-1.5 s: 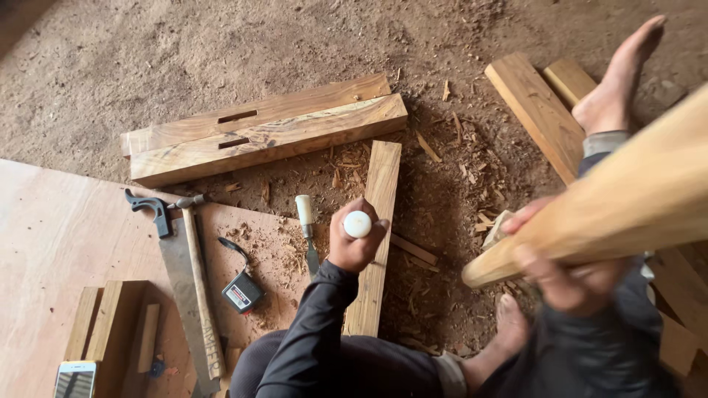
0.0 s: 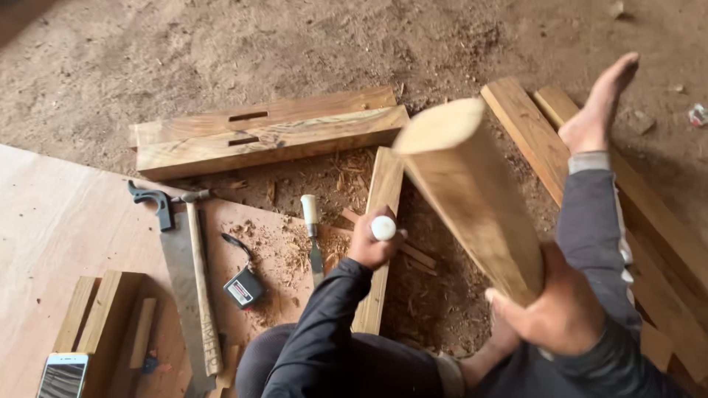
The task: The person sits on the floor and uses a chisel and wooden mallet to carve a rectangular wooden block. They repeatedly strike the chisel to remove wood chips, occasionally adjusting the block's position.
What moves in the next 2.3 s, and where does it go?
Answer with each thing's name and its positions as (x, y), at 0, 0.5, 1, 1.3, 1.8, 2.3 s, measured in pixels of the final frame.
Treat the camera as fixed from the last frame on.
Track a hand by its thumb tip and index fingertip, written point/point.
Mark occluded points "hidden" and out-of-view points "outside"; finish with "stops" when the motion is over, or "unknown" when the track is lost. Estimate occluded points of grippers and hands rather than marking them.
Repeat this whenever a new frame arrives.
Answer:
wooden club mallet: (476, 199) (451, 213) (554, 214) (553, 219) (429, 189) (443, 234)
chisel with round white handle: (382, 229) (391, 196) (369, 204) (371, 209) (362, 221) hidden
left hand: (402, 231)/(391, 226) (405, 190)/(402, 181) (395, 191)/(381, 201) (396, 198)/(382, 209) (386, 217)/(381, 214) (403, 227)/(399, 212)
right hand: (488, 290)/(516, 241) (457, 274)/(483, 235) (485, 236)/(505, 205) (469, 242)/(484, 214) (467, 253)/(464, 202) (483, 266)/(468, 214)

